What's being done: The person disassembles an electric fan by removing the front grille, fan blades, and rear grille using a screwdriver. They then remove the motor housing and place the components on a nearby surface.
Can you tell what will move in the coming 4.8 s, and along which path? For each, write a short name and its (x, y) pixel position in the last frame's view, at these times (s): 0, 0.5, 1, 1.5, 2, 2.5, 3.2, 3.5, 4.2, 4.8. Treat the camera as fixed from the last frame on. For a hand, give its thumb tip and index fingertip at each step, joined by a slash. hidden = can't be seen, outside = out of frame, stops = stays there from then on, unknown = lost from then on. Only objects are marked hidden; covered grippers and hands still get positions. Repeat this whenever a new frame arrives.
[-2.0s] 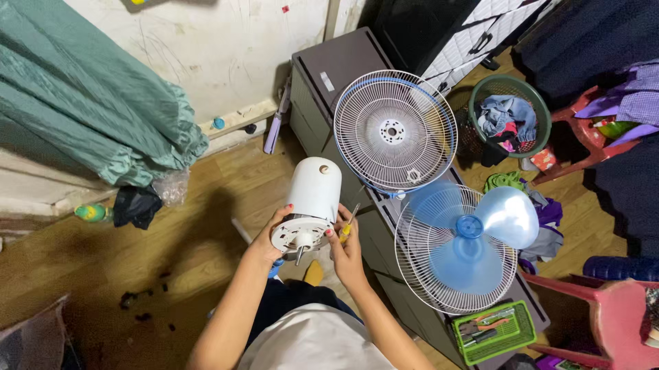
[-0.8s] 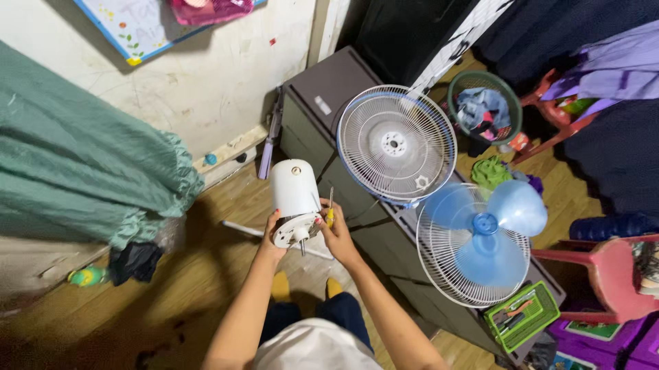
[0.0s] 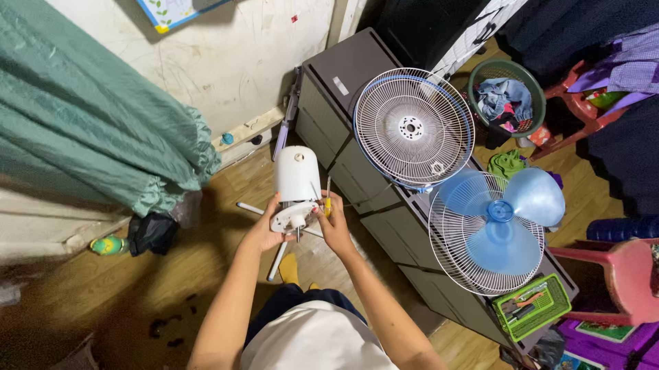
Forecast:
yellow-handled screwdriver: (327, 203) (322, 211) (323, 219) (324, 225) (330, 248) (383, 278) (459, 332) (487, 305) (471, 209) (450, 181)
round white motor front plate: (295, 217) (290, 226) (289, 230) (289, 231) (292, 250) (340, 273) (446, 299) (467, 276) (448, 194) (435, 170)
left hand: (275, 196)/(295, 206) (270, 201)/(288, 209) (269, 202)/(287, 213) (269, 206)/(287, 213) (274, 243)/(284, 242) (317, 273)/(324, 265) (415, 289)/(418, 285) (431, 267)/(434, 265) (415, 203)/(414, 197) (415, 179)/(413, 174)
right hand: (317, 212)/(319, 200) (311, 216)/(314, 207) (312, 223)/(315, 215) (309, 230)/(314, 226) (315, 251)/(320, 249) (371, 279)/(366, 272) (442, 320)/(437, 317) (473, 296)/(468, 295) (459, 211)/(456, 209) (442, 184)/(445, 184)

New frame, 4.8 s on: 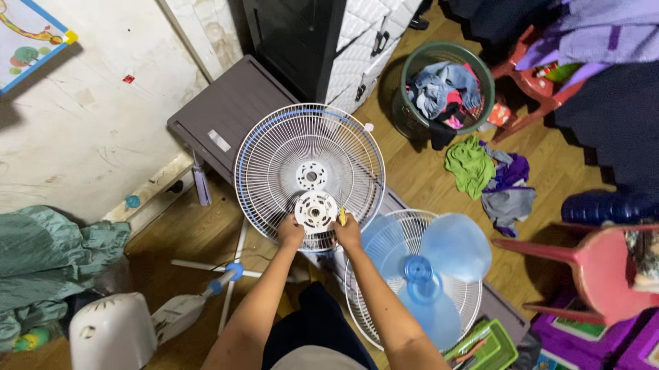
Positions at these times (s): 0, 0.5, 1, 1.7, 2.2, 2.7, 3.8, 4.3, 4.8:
yellow-handled screwdriver: (343, 216) (340, 216) (360, 231) (314, 296) (269, 347) (228, 350) (191, 309) (169, 292) (98, 290)
white motor housing cover: (111, 334) (111, 334) (111, 334) (111, 334) (111, 334) (138, 284) (125, 292) (118, 302) (125, 309)
fan motor on pedestal stand: (149, 344) (149, 344) (149, 344) (149, 344) (149, 344) (148, 316) (133, 332) (126, 342) (130, 347)
left hand: (301, 222)/(300, 215) (303, 224)/(298, 216) (295, 236)/(297, 229) (240, 299)/(248, 288) (165, 369)/(172, 357) (124, 301)/(88, 282) (133, 309)/(75, 274) (132, 316)/(68, 281) (135, 320)/(86, 285)
right hand: (333, 221)/(338, 220) (333, 223)/(335, 219) (349, 236)/(345, 232) (300, 302)/(295, 301) (255, 356)/(251, 354) (212, 359)/(210, 355) (173, 319)/(172, 310) (152, 304)/(153, 296) (101, 304)/(114, 284)

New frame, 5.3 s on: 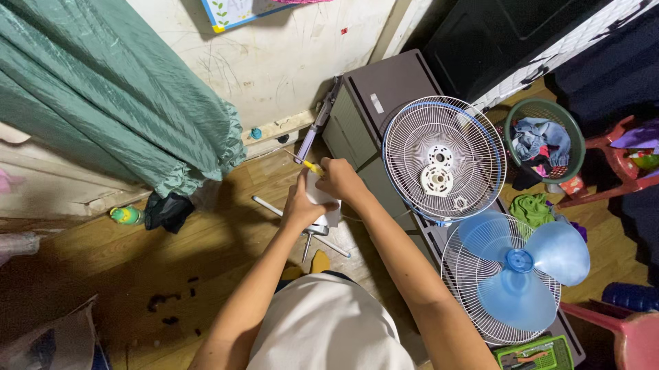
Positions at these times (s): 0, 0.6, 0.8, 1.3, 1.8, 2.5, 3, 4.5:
yellow-handled screwdriver: (311, 166) (332, 179) (331, 182) (331, 184) (363, 187) (409, 233) (437, 321) outside
small white oscillation knob: hidden hidden hidden hidden (348, 198) (373, 220) (414, 249) outside
fan motor on pedestal stand: (316, 227) (315, 233) (316, 235) (315, 233) (315, 231) (282, 227) stops
left hand: (335, 208)/(304, 166) (333, 215)/(308, 173) (333, 216)/(309, 173) (334, 212)/(304, 175) (336, 214)/(302, 173) (366, 223)/(376, 221) (411, 253)/(415, 251) outside
right hand: (320, 184)/(327, 174) (329, 193)/(333, 186) (332, 197)/(335, 187) (333, 199)/(337, 191) (354, 200)/(352, 195) (410, 238)/(394, 229) (440, 326)/(431, 309) outside

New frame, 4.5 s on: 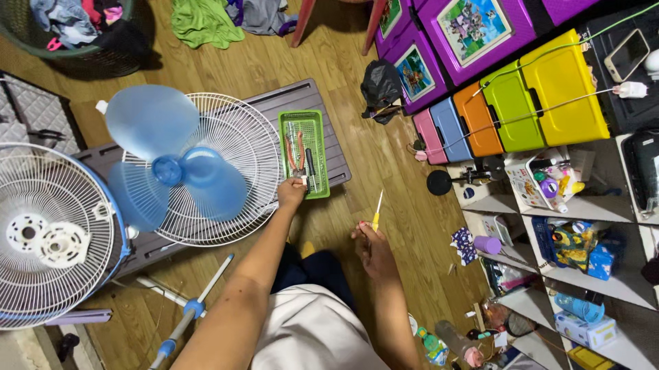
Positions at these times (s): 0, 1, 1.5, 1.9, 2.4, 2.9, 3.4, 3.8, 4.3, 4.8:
yellow-handled screwdriver: (376, 219) (330, 182) (232, 240) (148, 345) outside outside outside outside outside outside
left hand: (307, 185)/(303, 181) (204, 229)/(225, 210) outside/(155, 363) outside outside outside outside outside outside outside
right hand: (364, 227)/(362, 231) (320, 193)/(307, 188) (229, 257)/(216, 257) (145, 364)/(139, 361) outside outside outside outside outside outside

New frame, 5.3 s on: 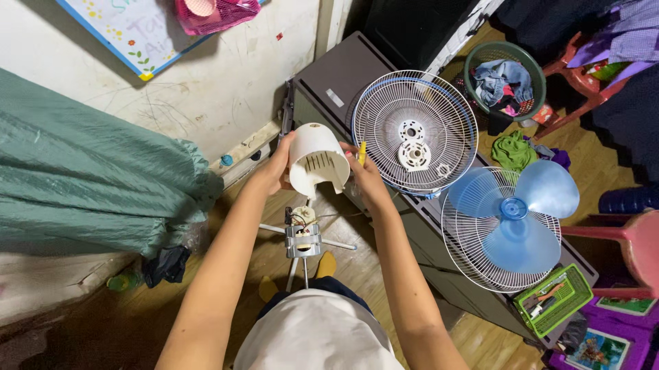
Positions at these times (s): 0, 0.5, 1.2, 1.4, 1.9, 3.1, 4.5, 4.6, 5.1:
yellow-handled screwdriver: (361, 154) (386, 179) (445, 222) (454, 229) (467, 256) (452, 250) (342, 244) stops
white motor housing cover: (317, 159) (344, 185) (419, 214) (413, 213) (395, 155) (396, 137) (379, 132) stops
left hand: (291, 133)/(308, 150) (313, 158)/(333, 176) (394, 212)/(385, 198) (388, 217)/(389, 215) (373, 161)/(374, 152) (372, 153)/(367, 142) (297, 240)/(303, 239) stops
right hand: (349, 155)/(340, 148) (378, 178)/(367, 179) (437, 220)/(421, 220) (447, 226)/(430, 220) (462, 249)/(447, 243) (447, 244)/(430, 242) (332, 245)/(325, 238) stops

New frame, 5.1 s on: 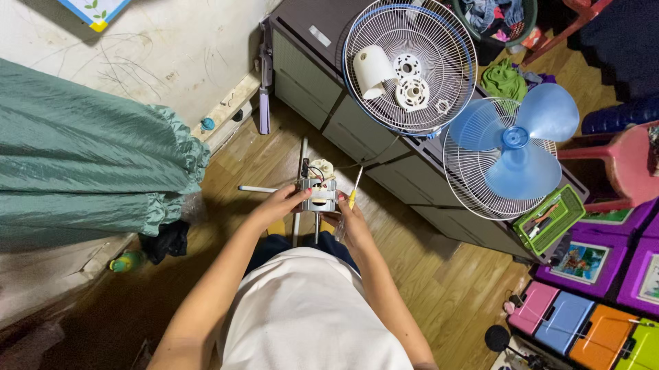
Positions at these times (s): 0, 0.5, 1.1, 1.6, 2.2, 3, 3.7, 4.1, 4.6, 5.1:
yellow-handled screwdriver: (352, 196) (366, 192) (349, 210) (342, 210) (328, 213) (325, 218) (375, 193) (370, 180) (375, 161) (372, 143)
fan motor on pedestal stand: (318, 189) (320, 182) (324, 178) (329, 173) (328, 174) (331, 179) (334, 176) (333, 177) (337, 160) (335, 144)
left hand: (308, 191)/(312, 194) (308, 183)/(308, 183) (313, 176)/(304, 187) (319, 169)/(310, 175) (321, 167)/(311, 173) (324, 170)/(317, 173) (326, 162)/(328, 172) (335, 186)/(329, 170) (340, 167)/(333, 153) (339, 150)/(334, 140)
right hand: (343, 196)/(334, 191) (355, 194)/(347, 190) (328, 216)/(326, 221) (323, 211)/(321, 221) (311, 211)/(311, 214) (310, 215)/(310, 218) (363, 190)/(358, 181) (358, 177)/(350, 168) (363, 158)/(355, 151) (359, 140)/(350, 136)

